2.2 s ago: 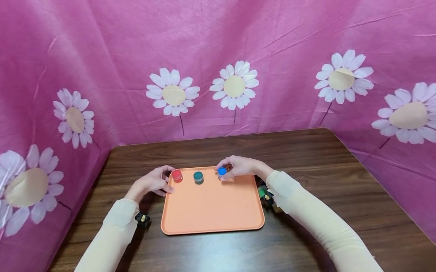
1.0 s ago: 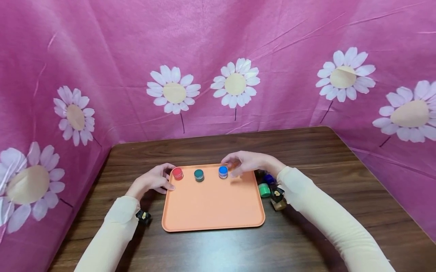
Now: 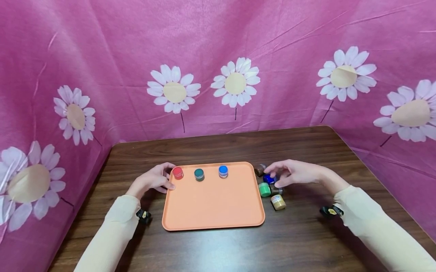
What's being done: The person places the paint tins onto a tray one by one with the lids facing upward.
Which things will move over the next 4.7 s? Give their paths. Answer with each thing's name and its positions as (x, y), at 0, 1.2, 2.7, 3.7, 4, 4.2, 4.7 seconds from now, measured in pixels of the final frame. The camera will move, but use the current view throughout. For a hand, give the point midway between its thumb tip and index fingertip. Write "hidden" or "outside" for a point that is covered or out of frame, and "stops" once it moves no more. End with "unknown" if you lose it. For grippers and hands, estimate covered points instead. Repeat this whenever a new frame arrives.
brown paint tin: (277, 190) (277, 190) (276, 186) (271, 170) (264, 164) (258, 162) (243, 162)
right hand: (275, 181) (282, 194) (281, 191) (277, 173) (269, 168) (263, 166) (248, 166)

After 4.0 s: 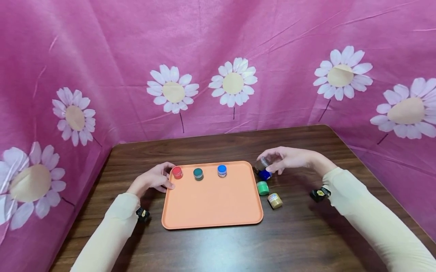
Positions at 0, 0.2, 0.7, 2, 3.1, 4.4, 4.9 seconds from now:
brown paint tin: (262, 163) (256, 161) (242, 161) (233, 164) (239, 166) stops
right hand: (267, 167) (261, 165) (246, 165) (237, 168) (242, 170) (243, 166) (255, 162)

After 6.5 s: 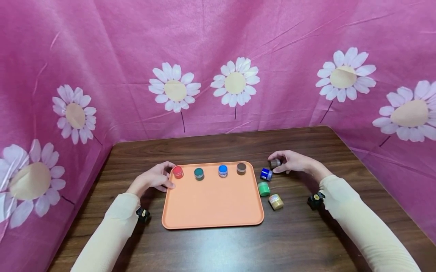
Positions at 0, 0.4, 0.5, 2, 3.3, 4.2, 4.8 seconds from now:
brown paint tin: (275, 162) (275, 163) (274, 163) (231, 155) (185, 191) (175, 206) (175, 207)
right hand: (277, 167) (277, 166) (276, 166) (230, 159) (186, 197) (177, 210) (178, 211)

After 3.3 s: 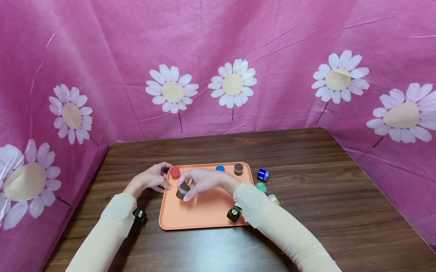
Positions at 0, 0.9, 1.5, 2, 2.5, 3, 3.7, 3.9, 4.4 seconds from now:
brown paint tin: (183, 191) (173, 206) stops
right hand: (184, 197) (174, 211) (176, 212) (178, 209) (207, 181) (253, 159) (269, 175) (267, 176) (267, 178)

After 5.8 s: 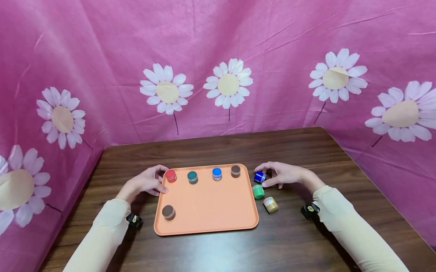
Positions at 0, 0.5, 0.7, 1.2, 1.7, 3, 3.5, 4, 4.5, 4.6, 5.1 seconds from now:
dark blue paint tin: (260, 178) (261, 175) (261, 171) (250, 165) (229, 173) (202, 200) (199, 205) (198, 205) (194, 206) stops
right hand: (264, 180) (265, 179) (265, 174) (252, 168) (231, 178) (201, 206) (198, 212) (196, 213) (196, 215) stops

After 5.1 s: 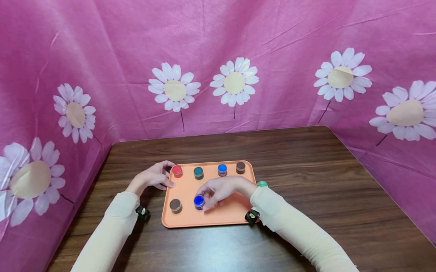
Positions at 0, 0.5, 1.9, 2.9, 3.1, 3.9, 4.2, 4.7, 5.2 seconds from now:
right hand: (205, 209) (214, 193) (267, 187) stops

